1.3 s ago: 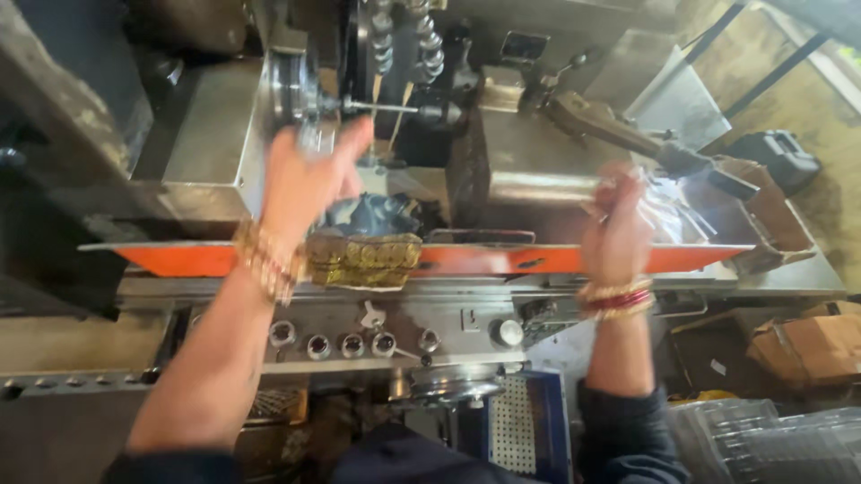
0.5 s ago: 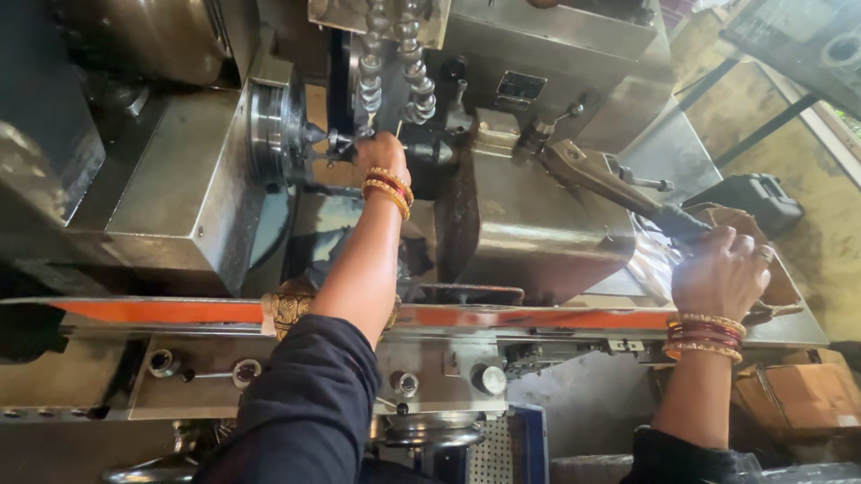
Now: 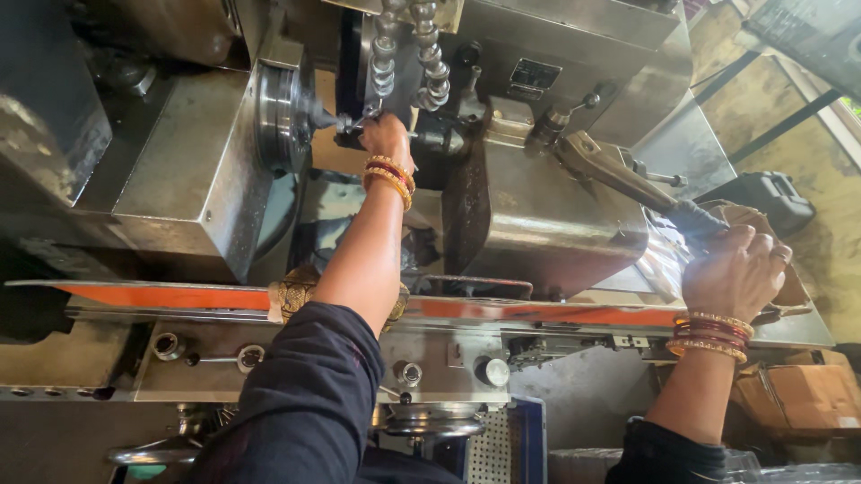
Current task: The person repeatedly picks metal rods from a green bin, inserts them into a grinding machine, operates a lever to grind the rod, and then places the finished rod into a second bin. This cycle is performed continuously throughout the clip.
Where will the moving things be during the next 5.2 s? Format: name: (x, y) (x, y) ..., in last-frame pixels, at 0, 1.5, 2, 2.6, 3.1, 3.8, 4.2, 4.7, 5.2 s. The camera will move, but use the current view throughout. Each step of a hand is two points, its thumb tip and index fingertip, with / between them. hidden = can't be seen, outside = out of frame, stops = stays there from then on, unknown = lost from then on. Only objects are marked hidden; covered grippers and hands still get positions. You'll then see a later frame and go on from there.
long tailstock lever with dark wrapped grip: (659, 200) (654, 198) (659, 194) (657, 205) (678, 189) (591, 210) hidden hidden hidden
small control lever with black ball knob: (217, 360) (217, 360) (217, 360) (217, 360) (217, 360) (217, 360) (198, 379) (181, 422) (181, 422)
thin steel rod: hidden (388, 155) (377, 154) (387, 157) hidden hidden hidden hidden outside
thin steel rod: hidden (384, 146) (376, 139) (388, 138) (391, 117) hidden hidden hidden hidden
steel ring clamp with tail: (344, 126) hidden hidden hidden hidden outside outside outside outside
steel ring clamp with tail: (371, 114) (352, 127) (340, 124) (351, 131) (349, 111) hidden hidden hidden hidden
left hand: (384, 114)/(377, 119) (366, 118)/(374, 128) (350, 115)/(358, 126) (353, 115)/(366, 119) (386, 106)/(385, 123) outside outside outside outside
right hand: (721, 253)/(729, 248) (713, 242)/(734, 241) (704, 241)/(730, 243) (720, 262)/(731, 256) (735, 238)/(755, 232) (274, 456)/(260, 436) (170, 385)/(164, 373) outside outside

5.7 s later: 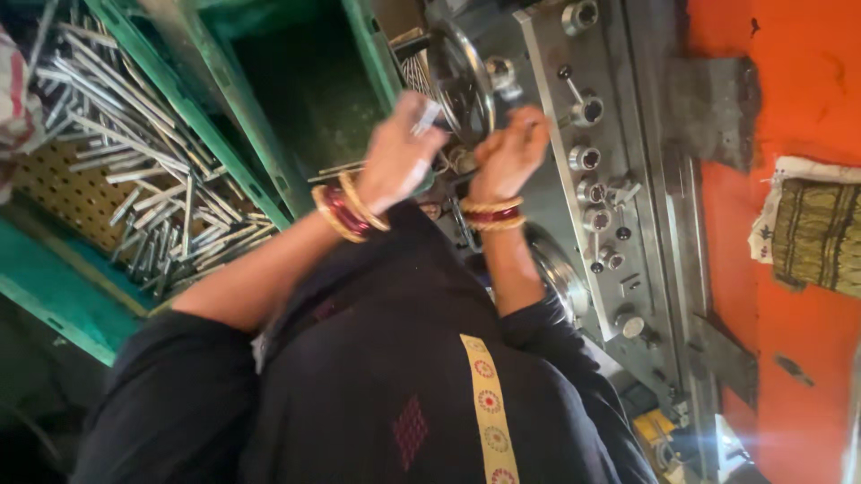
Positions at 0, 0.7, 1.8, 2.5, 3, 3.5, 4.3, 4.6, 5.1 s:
thin steel rod: hidden hidden (361, 81) (432, 151) (452, 123) (482, 139) (688, 297) (699, 299) (700, 298)
steel ring clamp with tail: (509, 97) (578, 160) (475, 113) (461, 140) (486, 172) (520, 162) (690, 297) (699, 299) (700, 298)
small metal hex key: hidden hidden hidden hidden hidden (625, 315) outside outside outside
left hand: (431, 135)/(420, 116) (27, 55)/(27, 49) (364, 89)/(377, 80) (469, 145)/(464, 128) (505, 180)/(493, 162) (545, 186)/(522, 162) (717, 325)/(686, 293) (721, 326)/(695, 296) (724, 322)/(695, 293)
right hand: (525, 112)/(521, 113) (588, 174)/(583, 176) (490, 128)/(480, 137) (482, 138)/(469, 141) (483, 166)/(459, 204) (630, 303)/(614, 296) outside outside outside

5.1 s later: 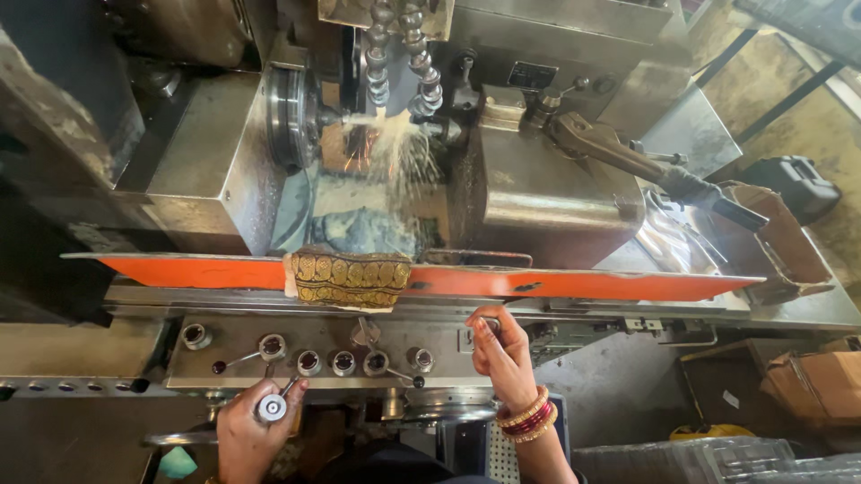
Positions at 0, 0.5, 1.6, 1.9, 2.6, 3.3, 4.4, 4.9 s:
long tailstock lever with dark wrapped grip: (657, 172) (657, 172) (657, 172) (657, 172) (630, 170) (627, 169) (626, 175) (636, 170)
thin steel rod: (381, 122) (381, 122) (381, 122) (381, 122) (376, 129) (381, 129) (391, 137) (382, 157)
thin steel rod: (272, 407) (277, 407) (290, 403) (295, 399) hidden hidden hidden (384, 143)
steel ring clamp with tail: (272, 407) (277, 406) (290, 401) (295, 399) (344, 228) (377, 115) (362, 121) (349, 131)
left hand: (301, 385)/(271, 408) (308, 385)/(279, 407) (319, 384)/(291, 400) (326, 381)/(297, 398) (396, 114)/(392, 108) (389, 113)/(390, 117) (370, 116)/(377, 115) (362, 124)/(372, 131)
right hand: (481, 324)/(470, 326) (481, 326)/(471, 326) (478, 327)/(469, 330) (478, 328)/(471, 330) (681, 183)/(686, 171) (682, 195)/(689, 190) (695, 214)/(702, 219) (676, 195)/(708, 201)

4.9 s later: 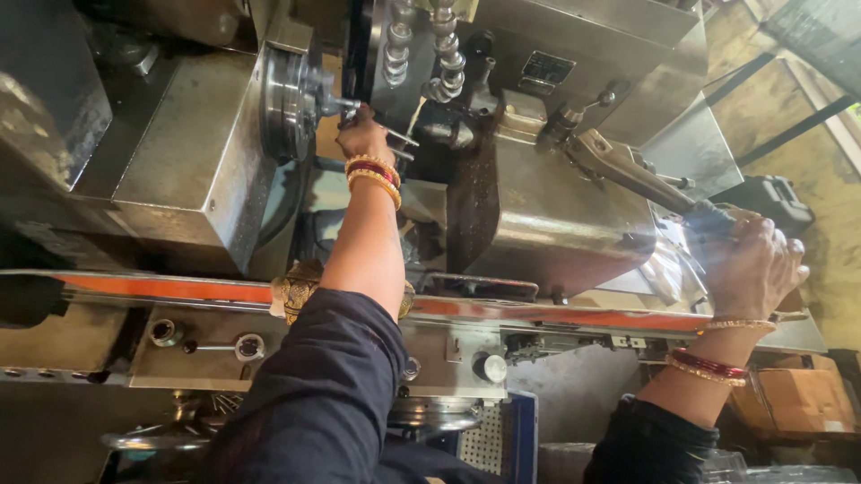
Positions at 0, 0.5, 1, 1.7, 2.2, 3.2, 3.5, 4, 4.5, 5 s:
small control lever with black ball knob: (214, 348) (214, 348) (214, 348) (214, 348) (214, 348) (214, 348) (214, 348) (233, 369) outside outside
thin steel rod: (385, 147) (402, 154) (385, 151) (394, 139) (396, 136) hidden hidden hidden outside outside
thin steel rod: (387, 129) (412, 143) (384, 141) (391, 127) (392, 123) hidden hidden hidden hidden hidden
steel ring clamp with tail: hidden hidden hidden hidden hidden (148, 338) outside outside outside outside
left hand: (364, 105)/(375, 113) (398, 110)/(402, 123) (364, 103)/(374, 123) (364, 105)/(377, 117) (358, 108)/(372, 115) (184, 346)/(122, 356) outside outside outside outside
right hand: (710, 231)/(741, 240) (712, 236)/(737, 236) (709, 235)/(744, 234) (720, 237)/(746, 237) (727, 263)/(735, 260) (370, 406)/(344, 404) (267, 424)/(242, 408) (247, 361)/(235, 351) outside outside

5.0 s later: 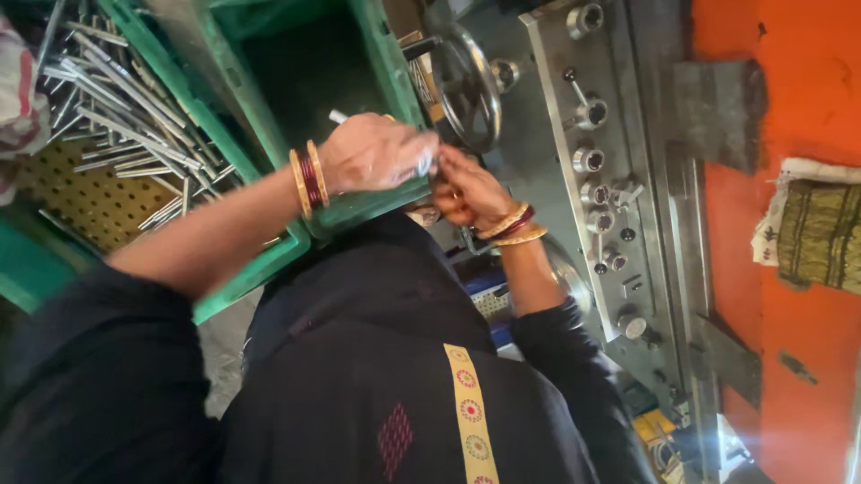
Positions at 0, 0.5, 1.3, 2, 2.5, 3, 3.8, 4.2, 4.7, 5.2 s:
thin steel rod: (377, 138) (414, 112) hidden hidden hidden hidden hidden hidden hidden hidden
thin steel rod: hidden hidden hidden (158, 83) (477, 185) (475, 165) (473, 131) (387, 40) (479, 58) (577, 139)
steel ring clamp with tail: (426, 161) (490, 83) (543, 184) (495, 210) (494, 172) (514, 198) (513, 192) (389, 39) (481, 59) (579, 140)
small metal hex key: hidden hidden hidden hidden hidden hidden (529, 202) (584, 220) (643, 293) (666, 377)
left hand: (422, 159)/(426, 137) (424, 135)/(409, 110) (220, 156)/(224, 139) (186, 85)/(182, 74) (496, 203)/(508, 167) (531, 221)/(538, 196) (521, 200)/(516, 174) (436, 57)/(414, 55) (518, 94)/(518, 91) (601, 184)/(586, 181)
right hand: (444, 157)/(432, 161) (509, 110)/(508, 110) (555, 209)/(546, 208) (508, 229)/(499, 229) (506, 196)/(489, 196) (531, 197)/(513, 206) (549, 211)/(525, 216) (600, 224)/(577, 221) (634, 286)/(625, 277) (661, 378)/(650, 365)

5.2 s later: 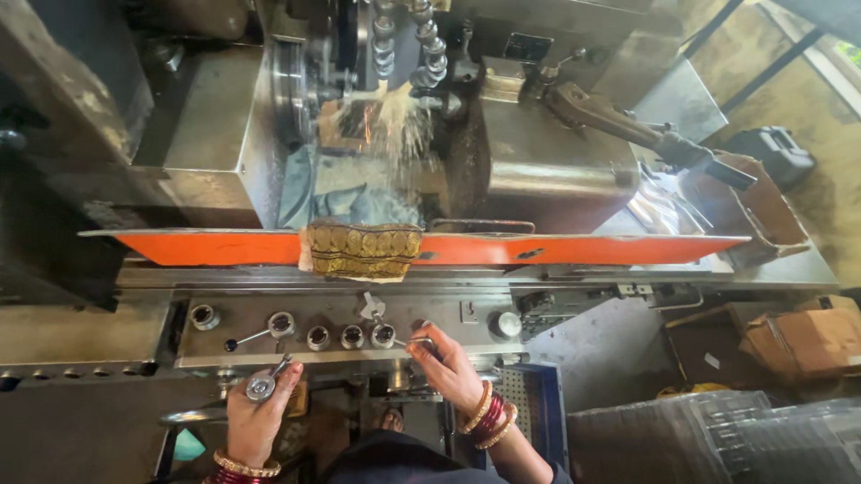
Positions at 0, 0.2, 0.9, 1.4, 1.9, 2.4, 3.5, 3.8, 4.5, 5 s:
long tailstock lever with dark wrapped grip: (650, 138) (650, 138) (650, 138) (650, 138) (650, 138) (650, 138) (633, 141) stops
thin steel rod: (382, 98) (382, 98) (382, 98) (382, 98) (382, 98) (382, 98) (393, 107) (390, 106) (401, 104) (402, 122)
thin steel rod: (260, 387) (265, 387) (267, 386) (281, 382) (291, 383) (358, 178) hidden hidden hidden hidden
steel ring clamp with tail: (261, 386) (266, 386) (268, 385) (282, 381) (292, 381) (363, 174) (389, 94) (387, 92) (367, 93) (371, 105)
left hand: (293, 372)/(294, 376) (300, 370)/(301, 373) (303, 369)/(303, 379) (311, 372)/(315, 366) (322, 372)/(324, 369) (402, 183)/(390, 197) (401, 90)/(405, 101) (399, 85)/(397, 100) (373, 80)/(378, 86) (378, 97)/(387, 108)
right hand: (412, 347)/(410, 349) (413, 349)/(409, 349) (400, 345)/(401, 348) (404, 345)/(406, 346) (405, 344)/(404, 347) (563, 196)/(558, 194) (672, 167)/(692, 161) (670, 174)/(694, 164) (679, 177)/(693, 179) (675, 165)/(695, 165)

